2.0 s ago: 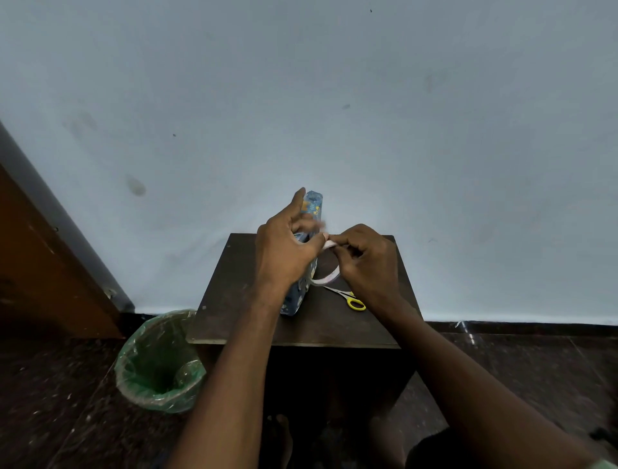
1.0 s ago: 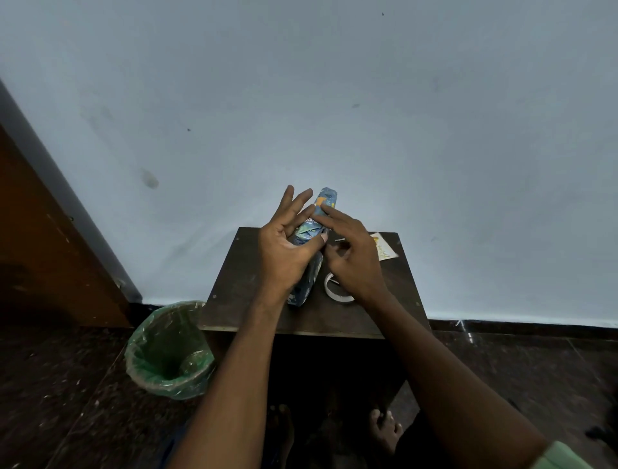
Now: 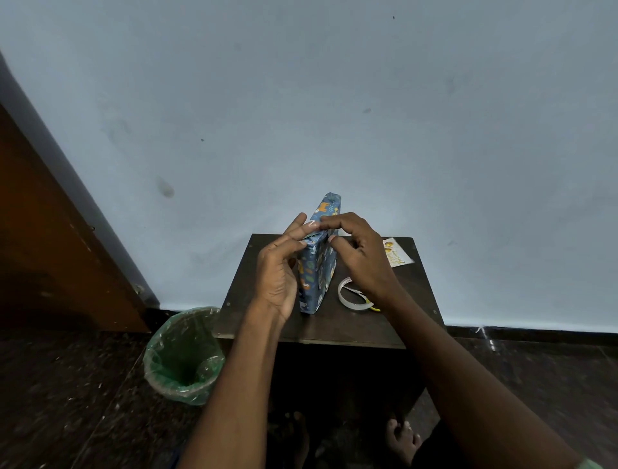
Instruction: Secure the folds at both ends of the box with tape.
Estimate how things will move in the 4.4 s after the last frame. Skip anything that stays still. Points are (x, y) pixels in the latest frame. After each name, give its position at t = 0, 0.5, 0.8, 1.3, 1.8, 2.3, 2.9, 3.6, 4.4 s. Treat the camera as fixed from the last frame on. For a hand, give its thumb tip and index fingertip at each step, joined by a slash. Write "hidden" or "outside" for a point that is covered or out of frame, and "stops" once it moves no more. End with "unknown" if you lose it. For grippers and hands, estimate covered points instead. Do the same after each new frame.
left hand: (303, 243)/(317, 224) (298, 242)/(315, 225) (297, 240)/(314, 225) (311, 229)/(312, 225) (312, 231)/(310, 225) (307, 233)/(304, 220) (306, 238)/(299, 216) (304, 234)/(303, 218) (298, 240)/(302, 217)
right hand: (337, 238)/(321, 224) (324, 235)/(322, 234) (323, 237)/(322, 241) (324, 235)/(323, 241) (319, 229)/(327, 241) (320, 242)/(328, 226) (331, 238)/(342, 208) (326, 234)/(353, 211) (326, 233)/(352, 212)

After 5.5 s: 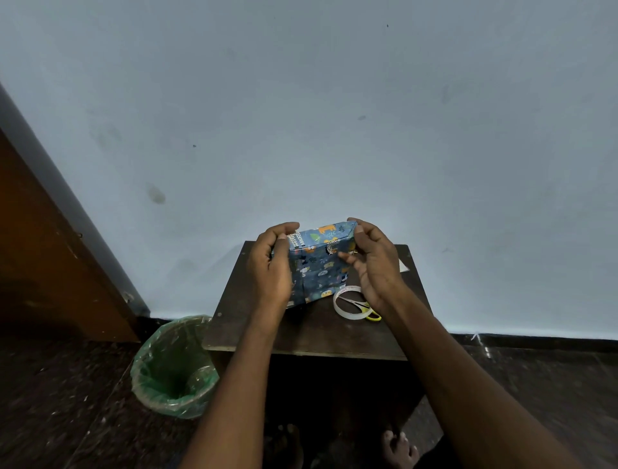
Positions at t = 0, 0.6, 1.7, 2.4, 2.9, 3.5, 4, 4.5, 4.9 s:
box wrapped in blue patterned paper: (318, 263) (316, 262) (315, 262) (313, 251) (296, 253) (303, 255) (303, 257) (281, 263) (278, 264)
left hand: (282, 239)/(297, 228) (275, 240)/(284, 220) (276, 237)/(283, 218) (294, 245)/(281, 233) (271, 238)/(261, 233) (312, 267)/(307, 248) (278, 269)/(255, 254) (242, 247)/(247, 269) (237, 249)/(246, 268)
right hand: (355, 231)/(349, 226) (351, 236)/(349, 223) (352, 239)/(350, 226) (339, 230)/(339, 228) (316, 264)/(323, 250) (338, 223)/(304, 242) (332, 267)/(321, 253) (306, 259)/(331, 232) (299, 269)/(304, 241)

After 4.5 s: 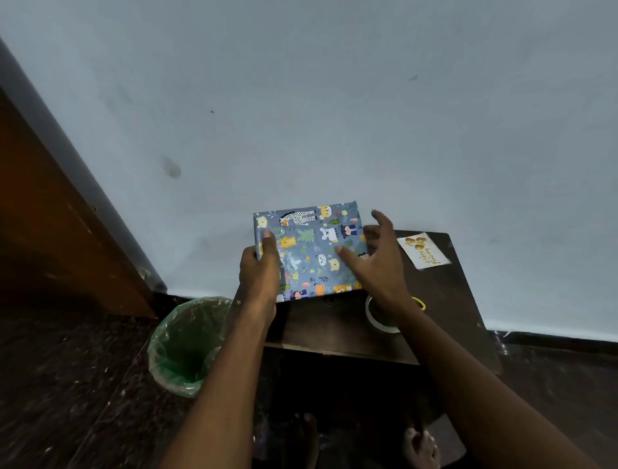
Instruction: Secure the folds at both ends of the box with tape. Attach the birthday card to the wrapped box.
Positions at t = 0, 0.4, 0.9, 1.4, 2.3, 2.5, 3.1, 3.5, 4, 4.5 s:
box wrapped in blue patterned paper: (310, 251) (306, 253) (310, 261) (313, 261) (327, 271) (336, 276) (335, 281) stops
roll of clear tape: (386, 313) (386, 313) (386, 313) (386, 313) (419, 307) (422, 307) (414, 306) stops
white birthday card with gold balloons: (423, 250) (423, 250) (423, 250) (423, 250) (423, 250) (423, 250) (423, 250) (423, 249) (421, 245) (378, 240)
left hand: (265, 230)/(270, 256) (259, 233)/(269, 254) (261, 238)/(269, 266) (265, 238)/(271, 263) (281, 238)/(280, 274) (291, 246)/(294, 277) (367, 258)/(373, 251) (416, 262)/(420, 254) (405, 252)/(409, 241) (364, 226)/(354, 220)
right hand: (338, 248)/(366, 217) (329, 259)/(336, 227) (339, 274)/(340, 254) (347, 270)/(339, 247) (431, 297)/(422, 283) (432, 290)/(428, 285) (415, 284)/(411, 279) (428, 262)/(436, 255) (416, 262)/(436, 246) (388, 241)/(388, 241)

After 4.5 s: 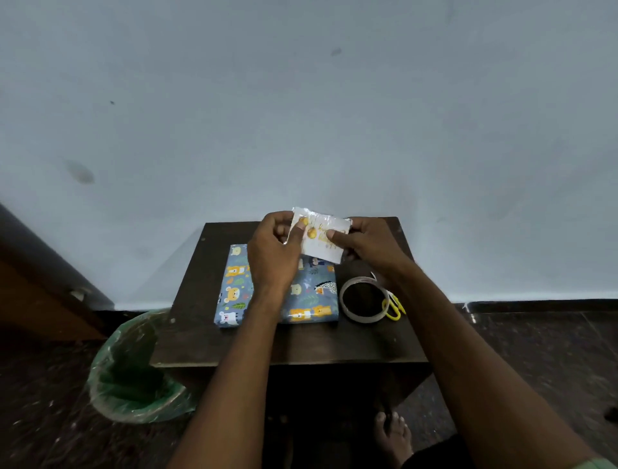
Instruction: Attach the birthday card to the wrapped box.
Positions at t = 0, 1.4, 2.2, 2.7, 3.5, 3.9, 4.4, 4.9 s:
roll of clear tape: (364, 300) (364, 300) (364, 300) (364, 300) (375, 286) (364, 265) (351, 269) (353, 271)
white birthday card with gold balloons: (320, 235) (278, 267) (279, 274) (265, 275) stops
left hand: (302, 221)/(292, 215) (253, 258)/(261, 241) (258, 270)/(260, 253) (329, 255)/(337, 249) (364, 268)/(372, 250) (346, 251)/(352, 240) (333, 247)/(336, 247) (336, 238)/(340, 236)
right hand: (330, 234)/(331, 234) (298, 262)/(297, 246) (298, 265)/(289, 259) (356, 259)/(343, 258) (382, 266)/(388, 272) (370, 257)/(366, 251) (349, 256)/(350, 247) (349, 257)/(341, 263)

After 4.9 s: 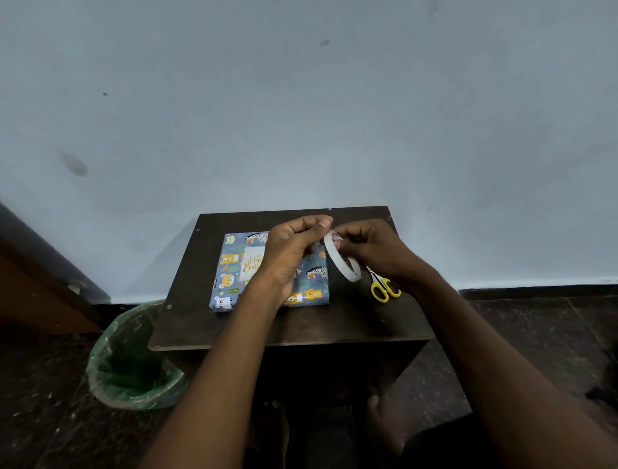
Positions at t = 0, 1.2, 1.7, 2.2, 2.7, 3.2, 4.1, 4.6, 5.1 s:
roll of clear tape: (343, 256) (341, 245) (334, 250) (336, 251) (341, 254) (331, 264) (341, 262) stops
yellow-handled scissors: (380, 283) (380, 283) (380, 283) (380, 283) (380, 283) (380, 283) (373, 274) (374, 247) (371, 242)
left hand: (326, 224)/(330, 222) (321, 218)/(326, 225) (312, 214)/(321, 227) (321, 226)/(326, 227) (316, 215)/(317, 211) (333, 232)/(327, 215) (345, 238)/(344, 220) (348, 239)/(346, 221) (339, 241)/(339, 219)
right hand: (338, 242)/(332, 248) (337, 231)/(328, 224) (334, 234)/(333, 227) (337, 236)/(335, 229) (345, 254)/(347, 246) (341, 257)/(344, 255) (390, 268)/(377, 266) (385, 247)/(373, 245) (381, 257)/(368, 245)

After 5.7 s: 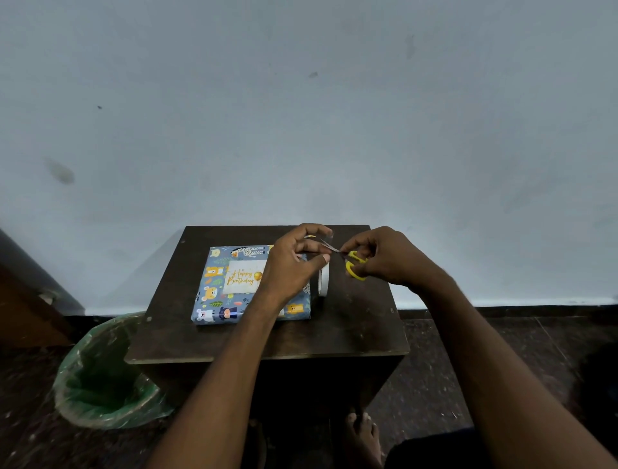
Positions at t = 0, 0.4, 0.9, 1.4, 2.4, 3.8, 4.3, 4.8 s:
roll of clear tape: (323, 277) (323, 277) (323, 276) (321, 274) (327, 275) (330, 293) stops
yellow-handled scissors: (347, 257) (347, 256) (346, 257) (352, 277) (348, 289) stops
left hand: (324, 257)/(326, 234) (325, 257)/(325, 233) (326, 255)/(316, 219) (322, 258)/(311, 220) (311, 256)/(304, 231) (234, 276)/(231, 250) (231, 270)/(231, 252) (228, 267)/(230, 246)
right hand: (354, 270)/(342, 256) (355, 265)/(341, 254) (352, 270)/(339, 254) (358, 286)/(360, 277) (338, 258)/(331, 260) (242, 271)/(241, 253) (236, 250)/(236, 251) (239, 247)/(237, 249)

